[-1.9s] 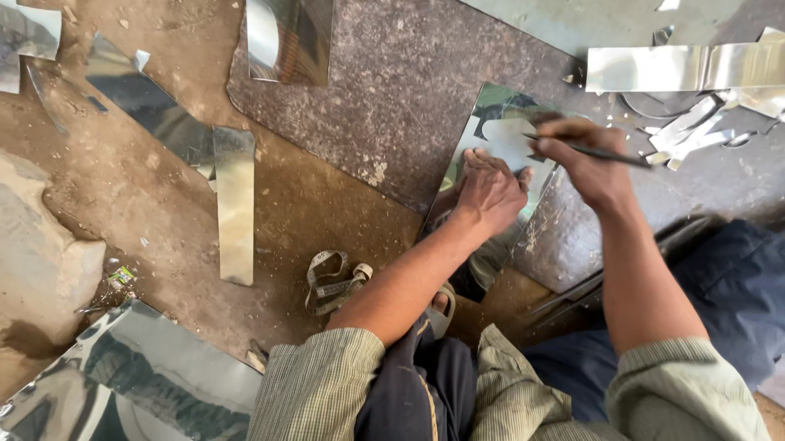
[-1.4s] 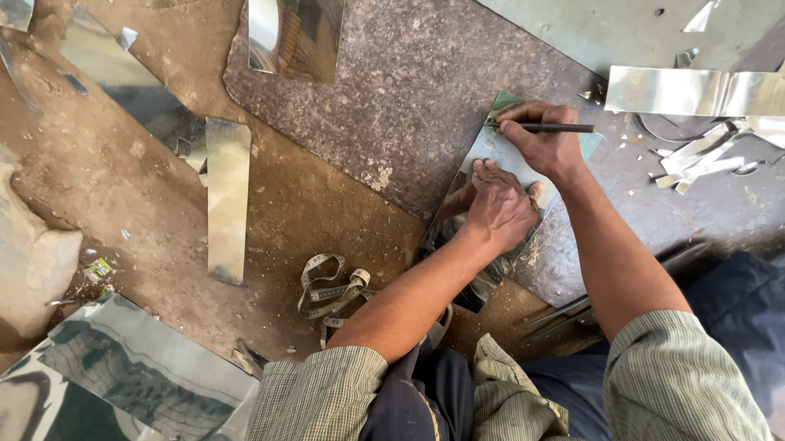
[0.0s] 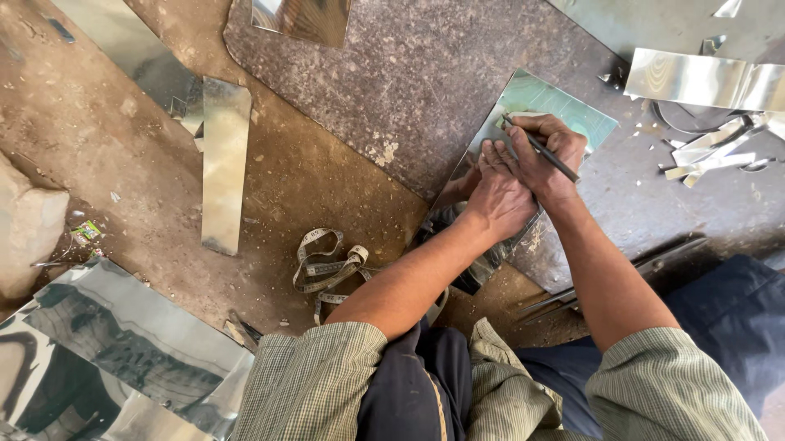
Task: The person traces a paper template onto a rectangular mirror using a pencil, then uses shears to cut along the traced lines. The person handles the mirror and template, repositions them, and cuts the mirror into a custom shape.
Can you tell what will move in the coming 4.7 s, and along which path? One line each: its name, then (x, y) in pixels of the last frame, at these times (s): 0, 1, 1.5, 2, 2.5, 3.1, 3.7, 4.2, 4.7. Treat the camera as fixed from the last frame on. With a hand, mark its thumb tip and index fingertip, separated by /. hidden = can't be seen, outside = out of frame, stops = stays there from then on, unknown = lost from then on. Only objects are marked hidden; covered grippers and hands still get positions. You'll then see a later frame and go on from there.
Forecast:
dark pencil-like scribe: (542, 149) (540, 139) (538, 127) (525, 87) (554, 82) (600, 121) (593, 170) (569, 196) (562, 200)
left hand: (519, 197)/(513, 171) (532, 186)/(518, 159) (531, 180)/(537, 156) (526, 182)/(547, 161) (530, 183)/(540, 158) (528, 182)/(534, 158) (525, 180)/(526, 154) (513, 191)/(513, 165) (512, 188)/(510, 164)
right hand: (514, 129)/(516, 122) (511, 136)/(512, 124) (521, 129)/(525, 131) (513, 110)/(517, 115) (521, 103)/(519, 98) (562, 114)/(562, 109) (577, 144)/(574, 140) (567, 161)/(567, 161) (559, 166)/(561, 166)

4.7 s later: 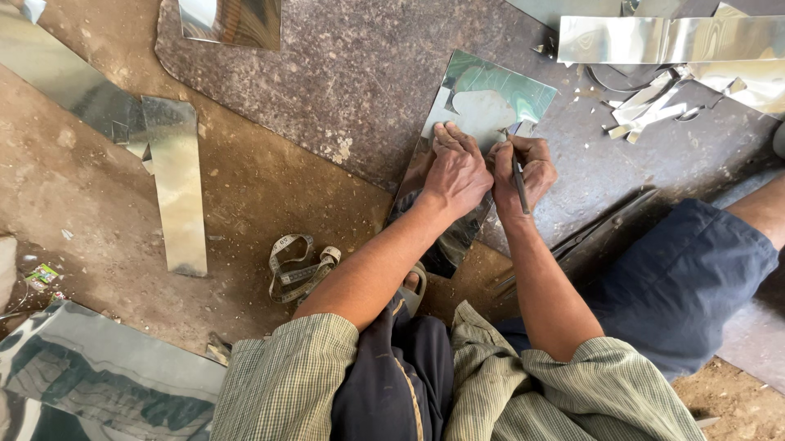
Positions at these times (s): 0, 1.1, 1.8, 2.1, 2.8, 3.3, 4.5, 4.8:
pale gray cut-out template: (476, 121) (472, 122) (476, 123) (475, 123) (471, 122) (467, 127) (469, 136) (472, 134)
dark pencil-like scribe: (516, 174) (545, 143) (598, 99) (583, 129) (583, 138) (541, 220) (438, 198) (434, 201)
left hand: (469, 170)/(464, 147) (479, 160)/(486, 134) (489, 157)/(474, 135) (488, 156)/(474, 135) (491, 151)/(454, 130) (484, 153)/(454, 130) (472, 163)/(454, 141) (474, 160)/(455, 142)
right hand: (508, 142)/(510, 142) (516, 136)/(514, 130) (558, 99)/(560, 102) (540, 122)/(539, 118) (544, 129)/(548, 128) (521, 190)/(504, 191) (416, 177)/(413, 178) (418, 172)/(418, 180)

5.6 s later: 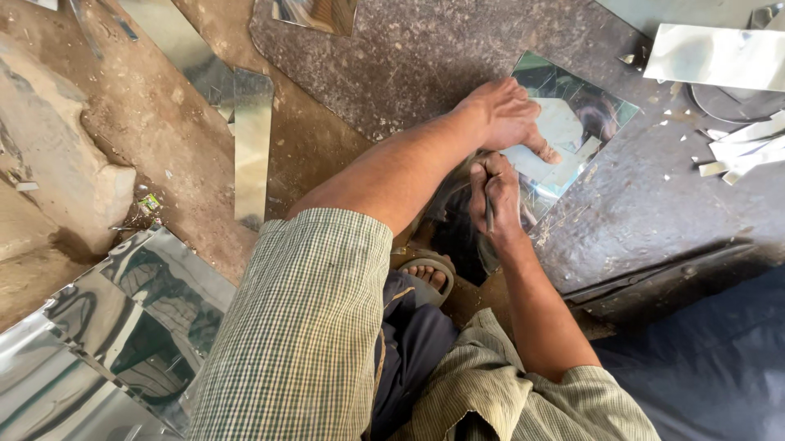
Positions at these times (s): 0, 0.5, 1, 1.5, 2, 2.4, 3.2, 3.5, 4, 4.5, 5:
dark pencil-like scribe: (487, 198) (480, 203) (469, 193) (491, 204) (499, 208) (500, 212) (555, 221) (529, 229) (501, 222) (502, 218) (516, 218)
left hand: (540, 169)/(520, 145) (539, 165)/(531, 152) (544, 165)/(516, 135) (535, 164)/(527, 153) (537, 163)/(522, 143) (532, 164)/(529, 156) (544, 166)/(526, 144) (541, 168)/(525, 150) (545, 169)/(535, 152) (536, 153)/(546, 152) (540, 158)/(545, 153)
right hand: (477, 164)/(477, 178) (470, 172)/(467, 180) (466, 168)/(465, 179) (475, 175)/(473, 190) (480, 183)/(480, 194) (484, 183)/(484, 197) (529, 193)/(523, 205) (526, 193)/(510, 199) (499, 191)/(491, 202) (497, 190)/(491, 204) (510, 190)/(501, 204)

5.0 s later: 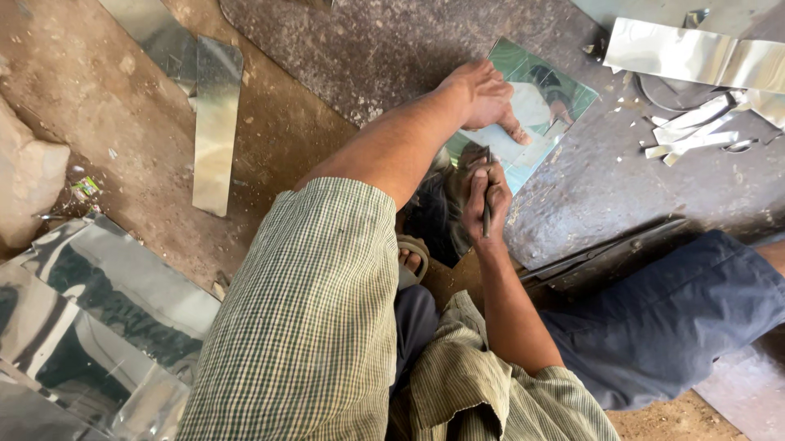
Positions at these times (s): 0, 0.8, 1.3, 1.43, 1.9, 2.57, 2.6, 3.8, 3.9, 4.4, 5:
dark pencil-like scribe: (487, 196) (511, 201) (553, 215) (550, 217) (548, 220) (524, 216) (531, 212) (605, 201) (588, 191) (587, 189) (538, 223)
right hand: (482, 169)/(473, 183) (494, 181)/(493, 196) (531, 194)/(528, 210) (528, 191)/(522, 205) (541, 190)/(531, 196) (509, 187)/(500, 200) (514, 189)/(505, 200) (601, 173)/(583, 179) (587, 164)/(570, 170) (585, 159)/(564, 166) (539, 184)/(531, 201)

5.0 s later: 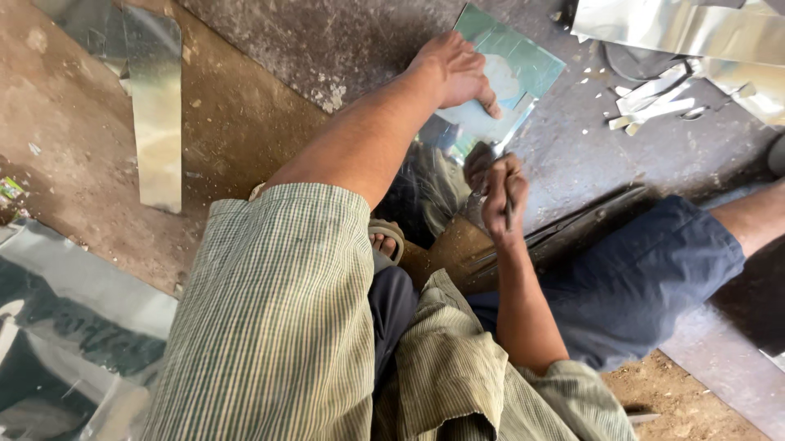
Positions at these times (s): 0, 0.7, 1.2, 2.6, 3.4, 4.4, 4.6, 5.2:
pale gray cut-out template: (483, 97) (421, 98) (419, 145) (312, 140) (459, 141) (505, 172) (517, 172) (424, 129)
dark pencil-like scribe: (507, 194) (502, 221) (497, 192) (404, 144) (509, 180) (538, 217) (543, 218) (462, 195)
rectangular mirror-like sheet: (466, 125) (466, 125) (454, 128) (179, 36) (172, 47) (156, 78) stops
mirror-like sheet with long side strip: outside outside outside outside outside outside outside (442, 110)
left hand: (481, 120)/(481, 109) (405, 117)/(401, 71) (390, 143)/(382, 142) (267, 140)/(271, 128) outside outside outside (382, 138)/(387, 124)
right hand: (507, 154)/(499, 172) (493, 209)/(487, 201) (490, 169)/(478, 176) (406, 99)/(379, 126) (494, 164)/(497, 169) (533, 194)/(537, 187) (534, 212)/(539, 197) (451, 166)/(454, 178)

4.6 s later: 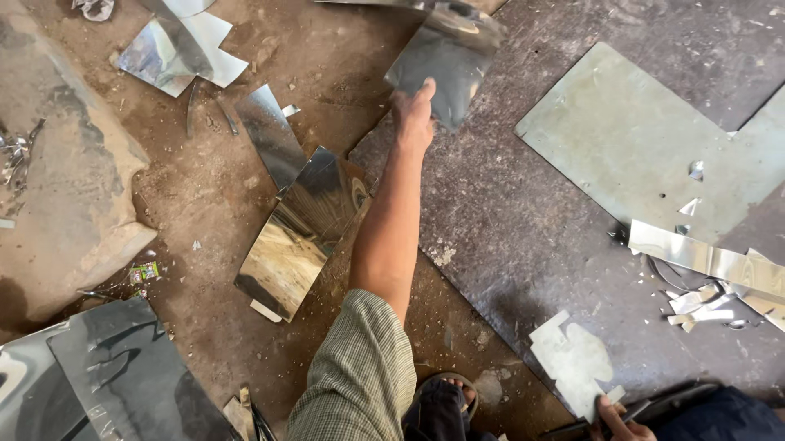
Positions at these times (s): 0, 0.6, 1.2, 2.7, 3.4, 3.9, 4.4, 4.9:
pale gray cut-out template: (575, 364) (500, 307) (473, 314) (494, 313) (556, 338) (514, 295) (500, 289) (493, 290)
dark pencil-like scribe: (607, 419) (532, 373) (502, 373) (535, 371) (598, 399) (562, 342) (539, 324) (531, 328)
mirror-like sheet with long side strip: (444, 64) (538, 292) (536, 301) (503, 269) (511, 285) (542, 291) (539, 295) (539, 297)
left hand: (434, 78)/(425, 81) (464, 307)/(466, 296) (454, 310)/(446, 290) (456, 316)/(457, 301) (450, 266)/(457, 245) (458, 276)/(466, 247) (468, 309)/(462, 257) (460, 309)/(455, 263)
right hand: (596, 410)/(600, 394) (522, 343)/(524, 354) (490, 346)/(489, 364) (529, 349)/(528, 348) (590, 374)/(588, 379) (547, 321)/(548, 324) (510, 330)/(544, 305) (506, 330)/(536, 309)

